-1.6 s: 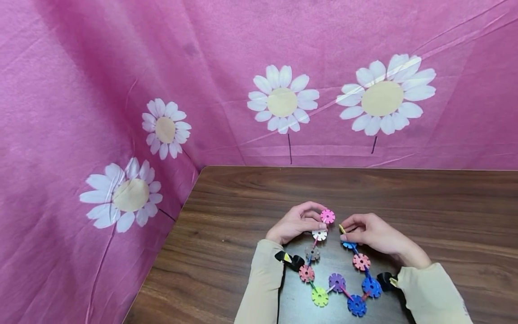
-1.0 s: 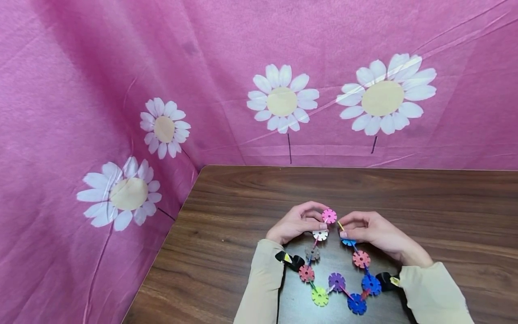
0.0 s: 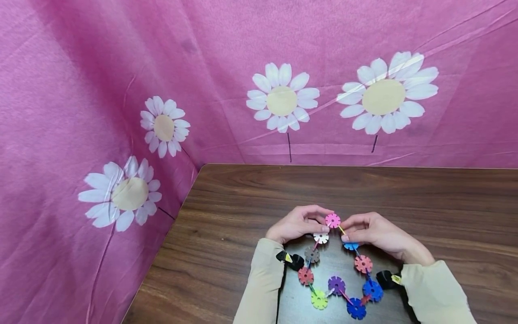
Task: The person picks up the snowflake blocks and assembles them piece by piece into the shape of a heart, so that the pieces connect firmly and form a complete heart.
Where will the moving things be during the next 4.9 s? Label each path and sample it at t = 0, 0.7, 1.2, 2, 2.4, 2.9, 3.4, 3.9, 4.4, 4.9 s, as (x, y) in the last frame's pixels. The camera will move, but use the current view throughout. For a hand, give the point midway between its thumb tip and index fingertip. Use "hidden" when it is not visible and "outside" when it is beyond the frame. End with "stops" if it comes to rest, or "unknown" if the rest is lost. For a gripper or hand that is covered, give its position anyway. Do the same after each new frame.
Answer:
colorful snowflake block chain: (337, 285) (337, 283) (336, 285) (334, 285) (335, 284) (335, 288) (336, 288) (337, 288) (338, 294) (317, 234)
left hand: (340, 224) (341, 223) (340, 224) (342, 224) (342, 224) (344, 227) (346, 229) (347, 229) (347, 231) (311, 201)
right hand: (351, 237) (351, 235) (351, 236) (350, 236) (351, 236) (353, 240) (353, 240) (353, 238) (355, 233) (376, 220)

